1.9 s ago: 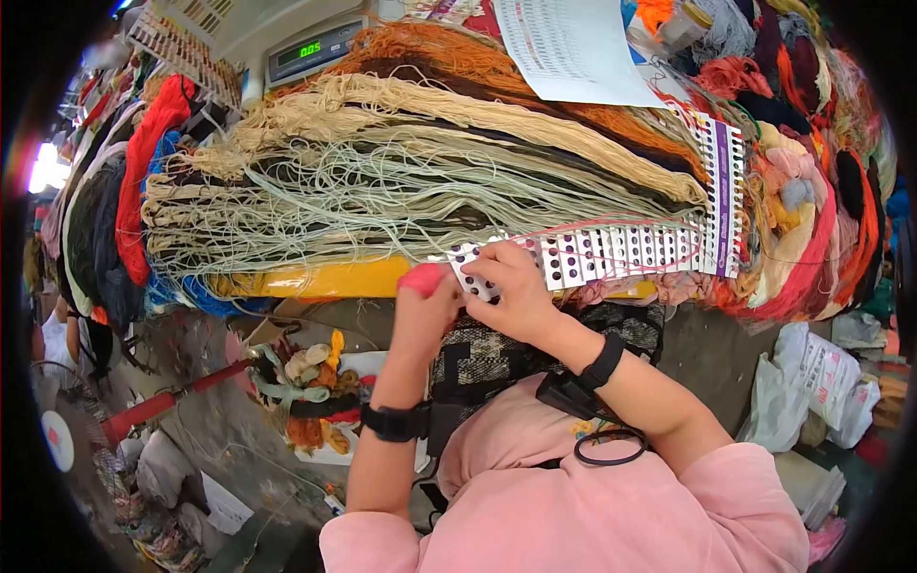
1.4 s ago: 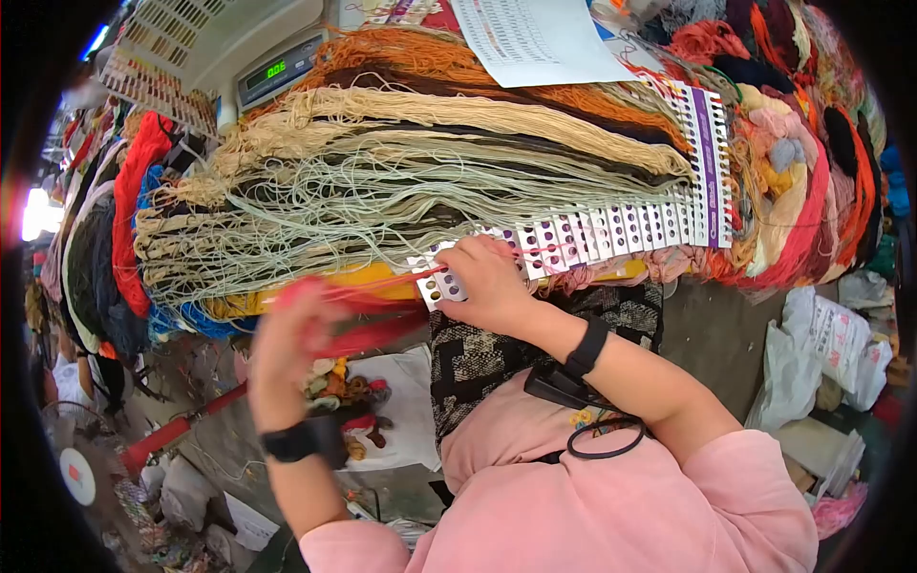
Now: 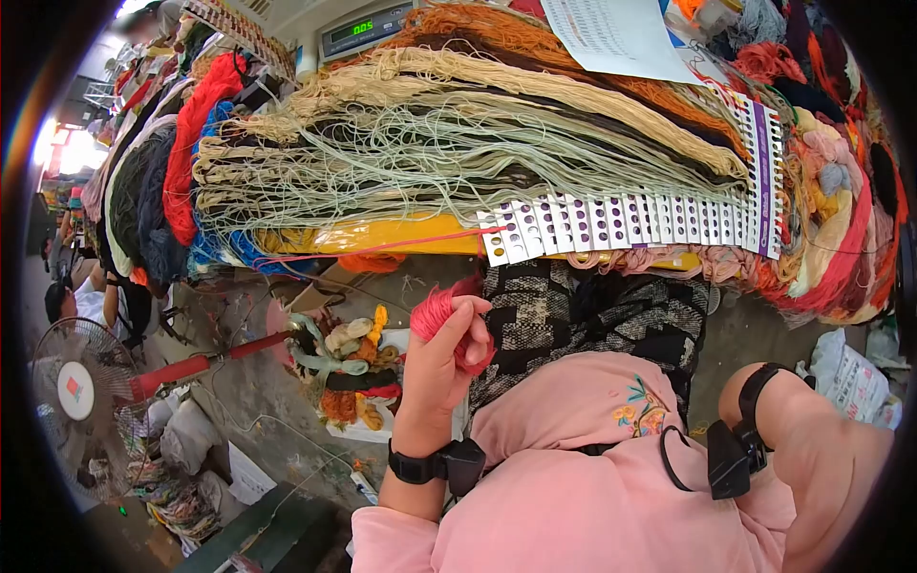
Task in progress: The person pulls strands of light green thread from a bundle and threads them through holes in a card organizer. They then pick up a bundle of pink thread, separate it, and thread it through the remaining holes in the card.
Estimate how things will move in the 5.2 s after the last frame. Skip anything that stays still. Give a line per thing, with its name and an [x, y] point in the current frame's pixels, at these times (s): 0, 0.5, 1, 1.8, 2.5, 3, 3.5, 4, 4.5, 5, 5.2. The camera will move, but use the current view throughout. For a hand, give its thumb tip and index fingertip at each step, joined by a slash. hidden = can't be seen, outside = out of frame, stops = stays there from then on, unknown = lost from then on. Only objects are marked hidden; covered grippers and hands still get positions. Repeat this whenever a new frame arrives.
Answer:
pink thread bundle: [447, 318] [467, 333] [506, 332] [508, 335] [404, 298] [492, 242] [471, 248] [382, 232] [427, 260] [454, 227] [475, 238]
white perforated card: [532, 231] [532, 231] [532, 231] [532, 231] [532, 231] [531, 234] [548, 224] [544, 226] [535, 232] [539, 227] [550, 228]
left hand: [461, 304]/[480, 303] [442, 302]/[490, 278] [496, 309]/[532, 280] [515, 307]/[539, 278] [422, 261]/[441, 253] [523, 240]/[523, 248] [479, 224]/[495, 216] [397, 222]/[412, 225] [447, 237]/[455, 242] [484, 217]/[494, 219] [496, 223]/[511, 222]

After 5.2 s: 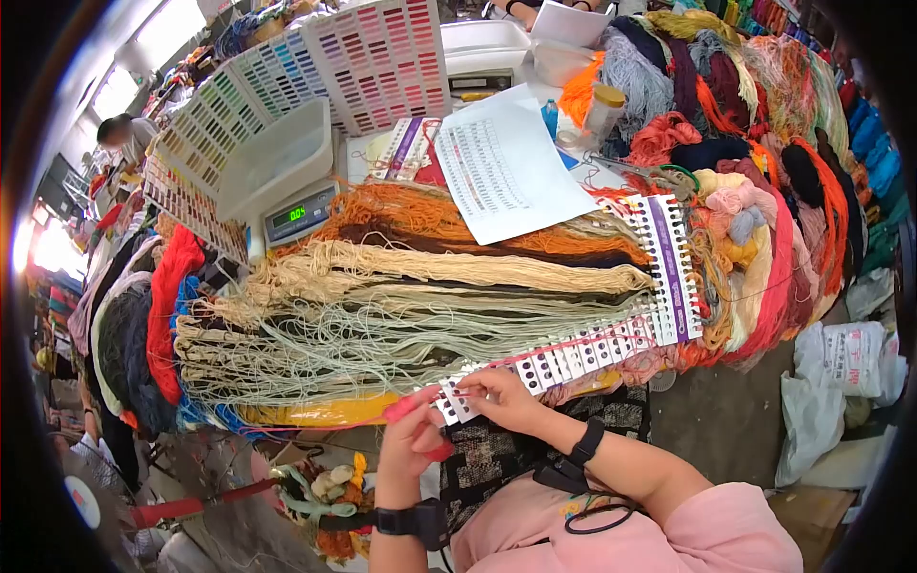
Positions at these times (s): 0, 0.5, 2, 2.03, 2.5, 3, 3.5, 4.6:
pink thread bundle: [408, 418] [266, 447] [392, 463] [386, 463] [434, 404] [429, 423] [279, 434] [465, 460]
left hand: [423, 404]/[434, 401] [217, 444]/[223, 439] [340, 443]/[347, 432] [366, 431]/[376, 421] [465, 400]/[467, 405] [431, 398]/[443, 390] [222, 417]/[226, 410] [456, 434]/[479, 417]
right hand: [474, 400]/[462, 386] [462, 415]/[451, 378] [711, 272]/[704, 271] [652, 294]/[645, 293] [488, 402]/[483, 386] [484, 406]/[480, 392] [473, 413]/[470, 381] [494, 436]/[491, 440]

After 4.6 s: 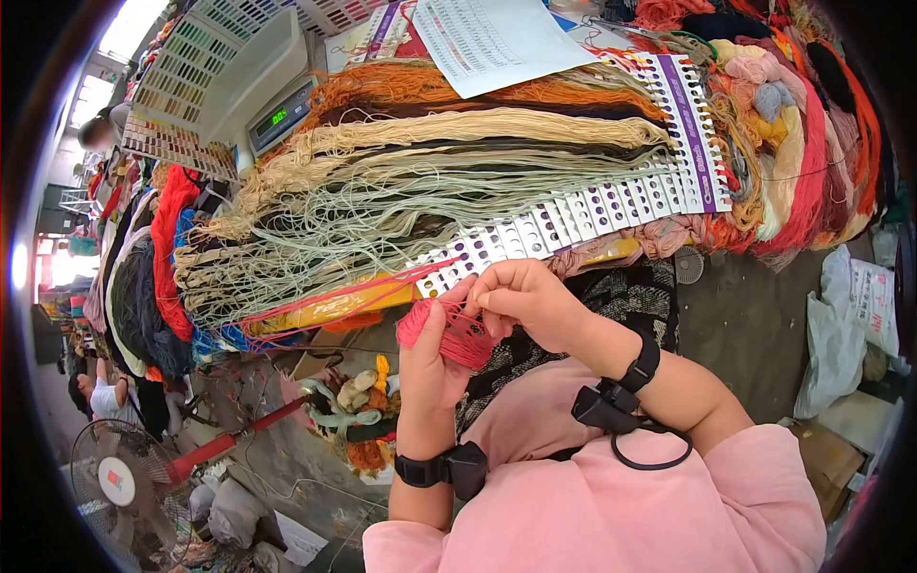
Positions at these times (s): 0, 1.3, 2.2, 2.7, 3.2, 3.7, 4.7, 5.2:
pink thread bundle: [450, 335] [431, 346] [441, 262] [419, 284] [272, 331] [434, 320] [422, 334] [358, 360]
white perforated card: hidden [491, 254] [478, 249] [504, 238] hidden hidden hidden hidden
left hand: [436, 302]/[465, 283] [370, 328]/[380, 325] [473, 259]/[475, 269] [430, 258]/[446, 250] [213, 311]/[215, 307] [404, 288]/[452, 271] [446, 306]/[466, 303] [315, 372]/[314, 374]
right hand: [481, 302]/[477, 308] [578, 233]/[575, 237] [492, 263]/[490, 249] [498, 255]/[491, 251] [483, 275]/[480, 243] [466, 302]/[465, 302] [470, 308]/[459, 309] [708, 157]/[705, 151]

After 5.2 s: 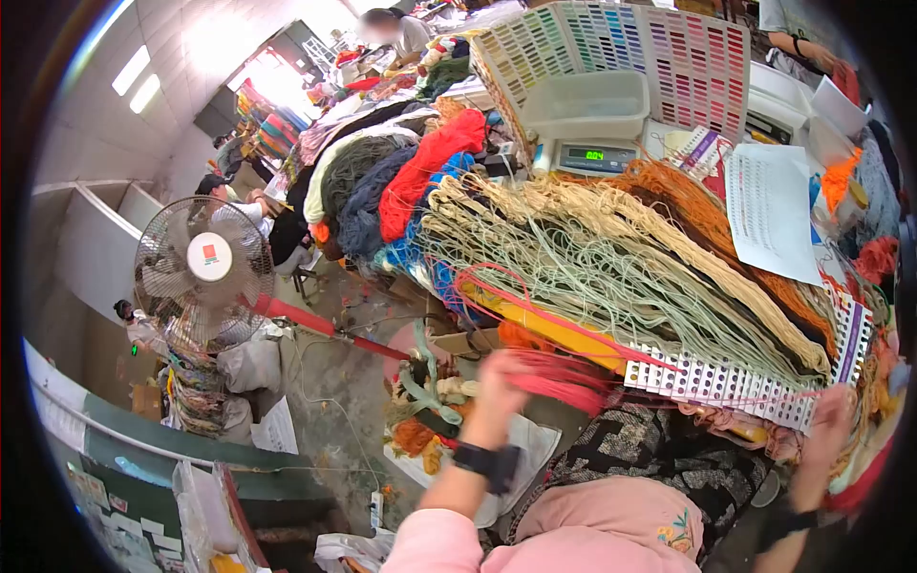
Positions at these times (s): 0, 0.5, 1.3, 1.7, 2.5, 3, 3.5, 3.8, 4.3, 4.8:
pink thread bundle: [552, 378] [634, 353] [657, 362] [658, 361] [633, 392] [672, 408] [678, 417] [675, 417] [542, 382] [682, 365]
white perforated card: hidden [716, 386] [700, 377] [708, 381] [711, 383] [725, 386] hidden hidden hidden hidden
left hand: [512, 359]/[510, 360] [671, 358]/[674, 363] [696, 375]/[693, 384] [674, 350]/[685, 358] [648, 366]/[662, 374] [694, 399]/[705, 399] [696, 400]/[709, 401] [690, 397]/[704, 401] [510, 336]/[523, 331] [710, 385]/[704, 393]
right hand: [843, 399]/[844, 393] [724, 371]/[724, 363] [696, 396]/[706, 378] [705, 388]/[707, 380] [699, 398]/[706, 389] [700, 414]/[692, 413] [702, 413]/[696, 414] [708, 416]/[705, 415] unknown

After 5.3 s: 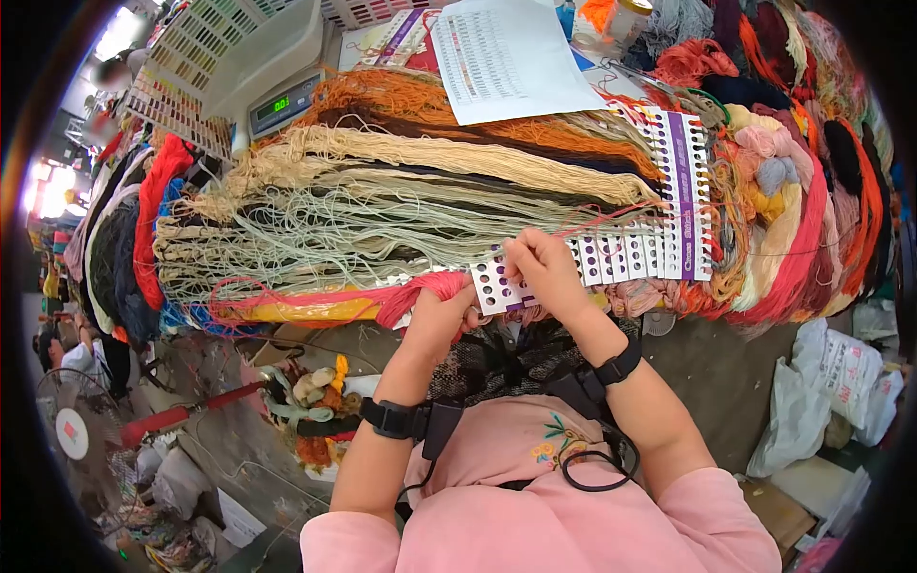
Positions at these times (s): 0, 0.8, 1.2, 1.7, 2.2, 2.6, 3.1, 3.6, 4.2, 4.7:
pink thread bundle: [427, 289] [422, 291] [421, 296] [425, 297] [431, 292] [409, 316] [389, 310] [438, 287] [327, 375] [364, 363]
white perforated card: [494, 286] [483, 289] [492, 287] [491, 288] [490, 287] [494, 294] [497, 290] [517, 291] [481, 293] [481, 293]
left hand: [476, 284]/[484, 294] [477, 283]/[483, 291] [466, 285]/[475, 286] [471, 293]/[477, 292] [480, 286]/[488, 284] [414, 284]/[427, 270] [420, 293]/[432, 294] [488, 291]/[493, 291] [329, 359]/[344, 353] [383, 346]/[393, 344]
right hand: [507, 244]/[513, 263] [487, 313]/[482, 277] [490, 309]/[489, 282] [497, 303]/[495, 281] [495, 301]/[492, 284] [508, 291]/[497, 284] [512, 282]/[506, 278] [519, 283]/[511, 266] outside unknown

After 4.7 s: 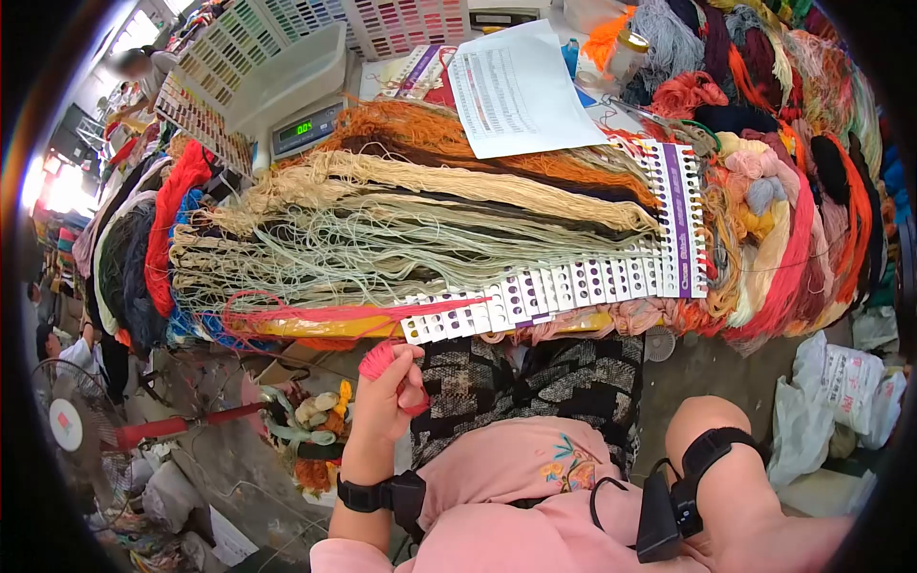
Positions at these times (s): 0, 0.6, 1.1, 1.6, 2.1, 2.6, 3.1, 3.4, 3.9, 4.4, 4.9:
pink thread bundle: [387, 370] [422, 357] [465, 357] [471, 357] [403, 364] [463, 360] [467, 358] [465, 362] [464, 362] [373, 373] [456, 307]
white perforated card: hidden hidden hidden hidden hidden hidden [549, 291] [549, 291] [549, 291] [549, 291] [523, 303]
left hand: [406, 355]/[415, 353] [425, 326]/[449, 313] [466, 325]/[510, 309] [484, 329]/[508, 325] [387, 326]/[410, 317] [458, 329]/[482, 325] [494, 337]/[503, 334] [489, 341]/[498, 339] [490, 344]/[497, 343] [316, 333]/[323, 338] [510, 309]/[511, 315]

